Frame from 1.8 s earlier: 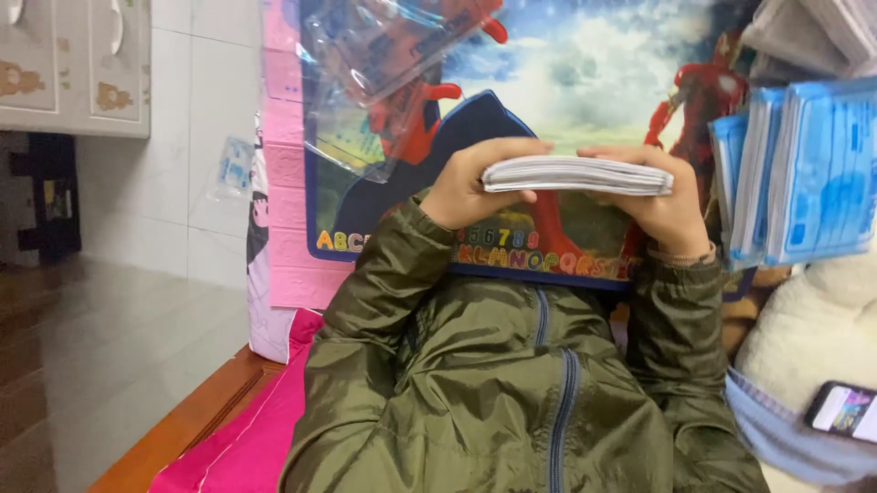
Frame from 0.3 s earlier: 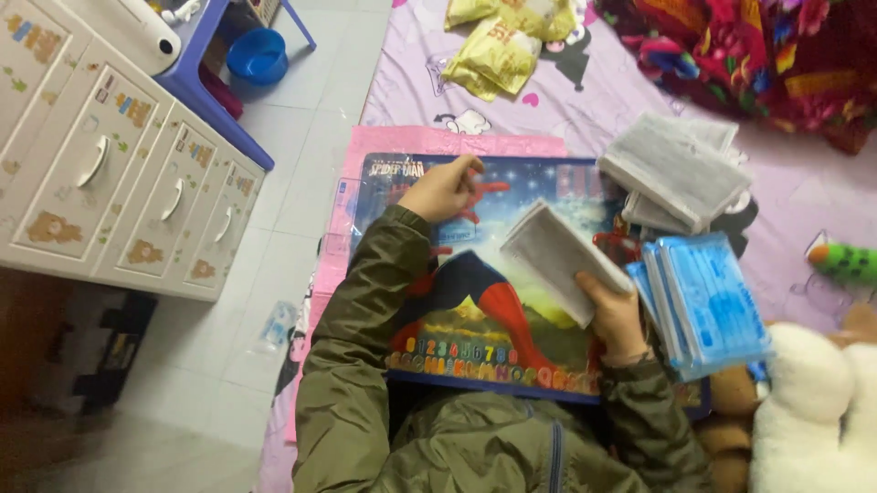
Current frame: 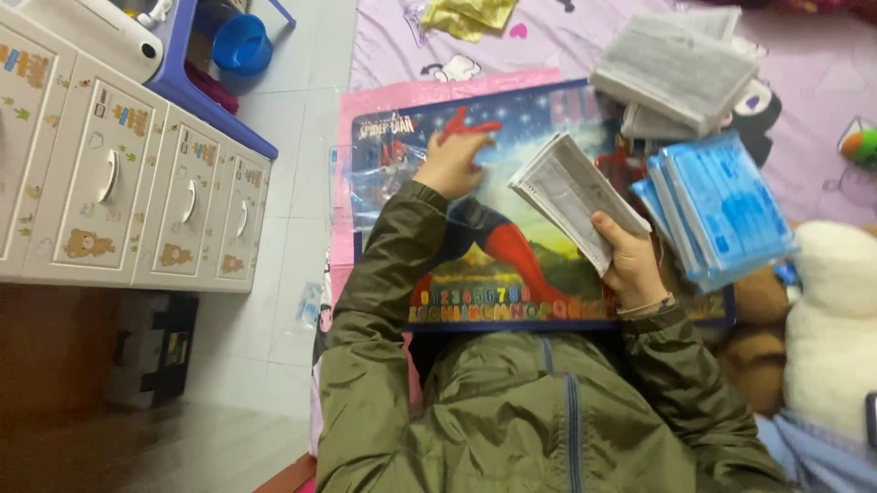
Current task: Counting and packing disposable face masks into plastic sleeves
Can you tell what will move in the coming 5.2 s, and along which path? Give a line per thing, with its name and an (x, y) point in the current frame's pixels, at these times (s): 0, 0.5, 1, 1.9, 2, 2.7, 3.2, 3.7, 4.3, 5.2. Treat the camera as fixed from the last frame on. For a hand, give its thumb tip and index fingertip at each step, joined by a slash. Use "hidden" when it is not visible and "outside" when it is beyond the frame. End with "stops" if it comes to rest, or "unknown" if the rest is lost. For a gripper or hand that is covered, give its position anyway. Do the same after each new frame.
stack of grey face masks: (575, 200) (585, 198) (557, 204) (525, 169) (516, 132) (429, 62) (438, 108) (433, 110) (425, 110) (537, 229)
clear plastic sleeve with blue print: (404, 175) (414, 173) (416, 161) (383, 146) (366, 142) (363, 153) (376, 140) (385, 140) (323, 144) (577, 187)
left hand: (477, 170)/(491, 143) (501, 205)/(472, 193) (479, 197)/(474, 186) (417, 186)/(420, 181) (397, 190)/(400, 188) (377, 202)/(387, 202) (356, 200)/(364, 198) (397, 192)/(350, 169) (334, 189)/(319, 189) (539, 232)/(535, 226)
right hand: (589, 214)/(601, 205) (607, 215)/(617, 206) (584, 217)/(586, 206) (549, 185)/(536, 185) (537, 147)/(525, 154) (454, 83)/(438, 88) (458, 117)/(455, 118) (453, 122)/(458, 122) (436, 120)/(459, 119) (552, 205)/(548, 195)

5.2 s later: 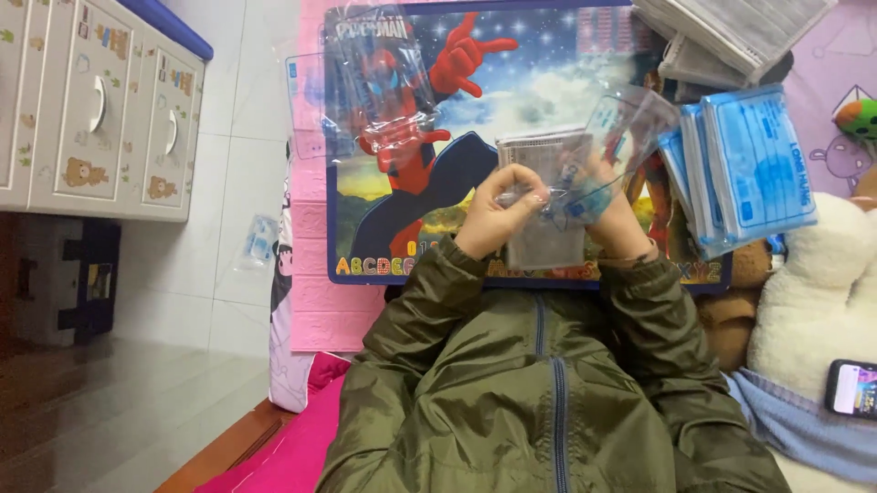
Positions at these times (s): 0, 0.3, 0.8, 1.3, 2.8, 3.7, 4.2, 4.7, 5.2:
stack of grey face masks: (545, 196) (581, 178) (519, 262) (524, 254) (563, 260) (570, 237) (574, 246) (612, 229) (566, 199)
clear plastic sleeve with blue print: (603, 153) (558, 152) (511, 93) (512, 100) (510, 127) (483, 106) (455, 108) (488, 126) (498, 131)
left hand: (549, 200)/(545, 192) (518, 163)/(516, 157) (488, 145)/(484, 143) (484, 144)/(490, 144) (443, 100)/(477, 98) (469, 124)/(480, 119) (444, 114)/(445, 108) (470, 119)/(445, 94) (467, 182)/(447, 144)
right hand: (567, 169)/(562, 156) (601, 125)/(603, 119) (507, 233)/(507, 214) (519, 214)/(514, 183) (551, 236)/(538, 203) (573, 204)/(564, 167) (586, 219)/(573, 184) (642, 179)/(625, 150) (577, 164)/(592, 129)

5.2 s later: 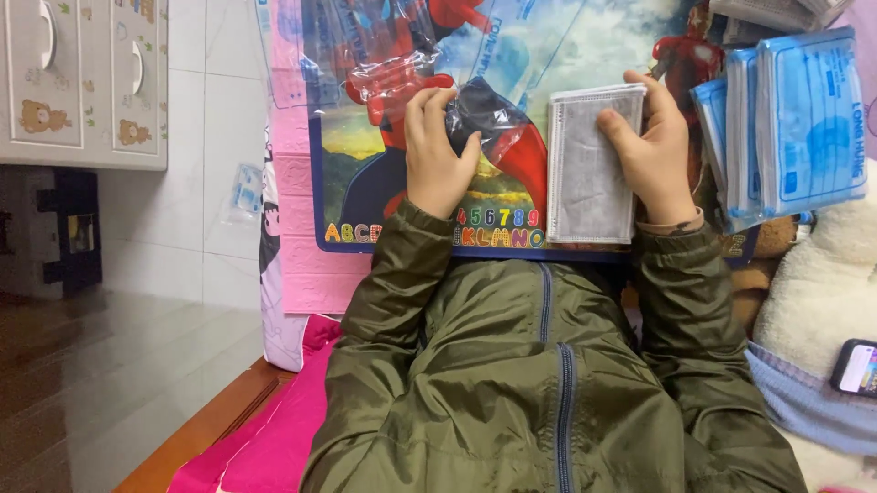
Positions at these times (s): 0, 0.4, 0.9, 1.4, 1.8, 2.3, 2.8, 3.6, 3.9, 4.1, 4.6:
clear plastic sleeve with blue print: (514, 75) (527, 65) (523, 61) (513, 73) (553, 81) (549, 80) (552, 83) (547, 124) (561, 110) (561, 104) (554, 101)
left hand: (474, 137)/(453, 91) (462, 126)/(452, 108) (460, 117)/(456, 101) (467, 124)/(448, 95) (483, 144)/(446, 117) (490, 154)/(459, 130) (492, 155)/(469, 128) (468, 152)/(464, 119) (464, 150)/(456, 113) (457, 142)/(455, 123) (426, 130)/(428, 123)
right hand: (605, 118)/(628, 75) (581, 130)/(614, 70) (525, 113)/(542, 61) (538, 91)/(559, 42) (488, 140)/(494, 135) (490, 137)/(494, 125) (505, 127)/(508, 133) (527, 160)/(542, 68) (642, 31)/(640, 20) (656, 14)/(650, 30) (652, 18)/(655, 21)

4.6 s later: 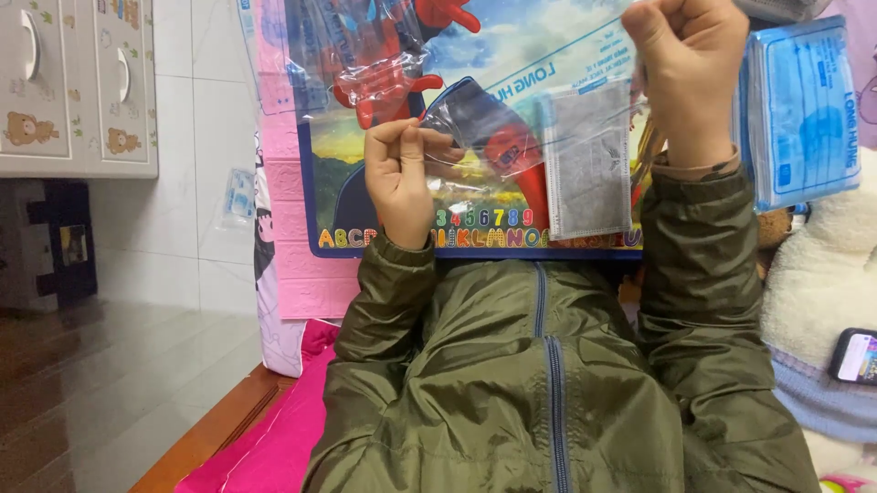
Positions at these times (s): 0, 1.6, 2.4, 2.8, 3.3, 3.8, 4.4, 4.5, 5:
stack of grey face masks: (586, 162) (586, 162) (586, 162) (586, 162) (561, 167) (609, 163) (530, 192) (534, 183) (517, 194)
clear plastic sleeve with blue print: (537, 99) (470, 76) (463, 78) (477, 66) (454, 56) (434, 59) (453, 62) stops
left hand: (410, 132)/(412, 125) (384, 121)/(402, 120) (480, 155)/(432, 102) (465, 134)/(455, 112) (459, 123)/(445, 114) (456, 121)/(442, 127) (470, 122)/(466, 113) (470, 125)/(468, 115) (467, 141)/(453, 107)

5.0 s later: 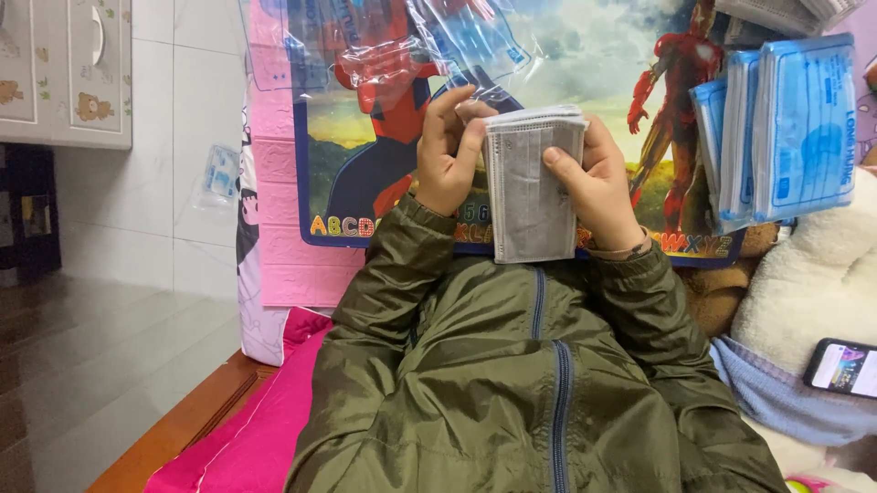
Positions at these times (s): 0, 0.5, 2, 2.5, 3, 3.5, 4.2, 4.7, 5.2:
stack of grey face masks: (534, 185) (528, 209) (520, 203) (528, 205) (530, 223) (535, 189) (550, 170) (550, 168) (547, 156)
clear plastic sleeve with blue print: (469, 44) (474, 51) (496, 60) (506, 64) (526, 73) (518, 59) (546, 57) (536, 57) (555, 55)
left hand: (479, 127)/(469, 90) (478, 115)/(474, 99) (493, 130)/(501, 113) (490, 136)/(505, 124) (493, 145)/(512, 135) (480, 134)/(490, 103) (493, 144)/(481, 120) (485, 134)/(489, 123) (498, 139)/(496, 109)
right hand: (554, 157)/(554, 120) (553, 154)/(530, 136) (526, 149)/(524, 114) (528, 153)/(530, 108) (520, 167)/(510, 138) (547, 136)/(546, 124) (572, 130)/(584, 94) (567, 133)/(581, 95) (579, 120)/(600, 81)

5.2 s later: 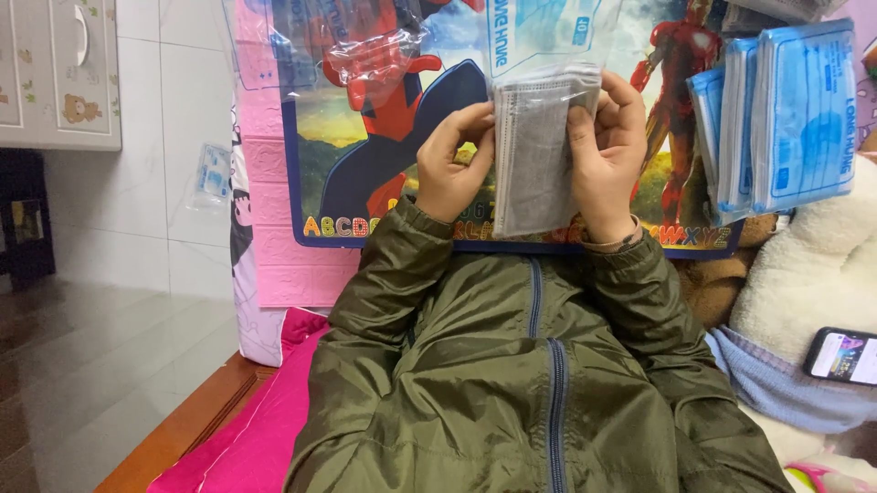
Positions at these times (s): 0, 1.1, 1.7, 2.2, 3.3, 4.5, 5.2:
stack of grey face masks: (541, 153) (522, 168) (483, 167) (497, 153) (504, 127) (511, 124) (522, 126)
clear plastic sleeve with blue print: (548, 48) (508, 56) (454, 59) (477, 59) (484, 56) (509, 66) (530, 69)
left hand: (491, 135)/(489, 104) (492, 144)/(501, 124) (497, 154)/(494, 136) (495, 155)/(486, 123) (503, 160)/(497, 125) (450, 120)/(468, 89) (478, 147)/(485, 97)
right hand: (574, 115)/(595, 74) (555, 131)/(590, 99) (503, 187)/(523, 112) (524, 176)/(550, 124) (536, 148)/(561, 104) (536, 144)/(564, 110) (541, 155)/(563, 122)

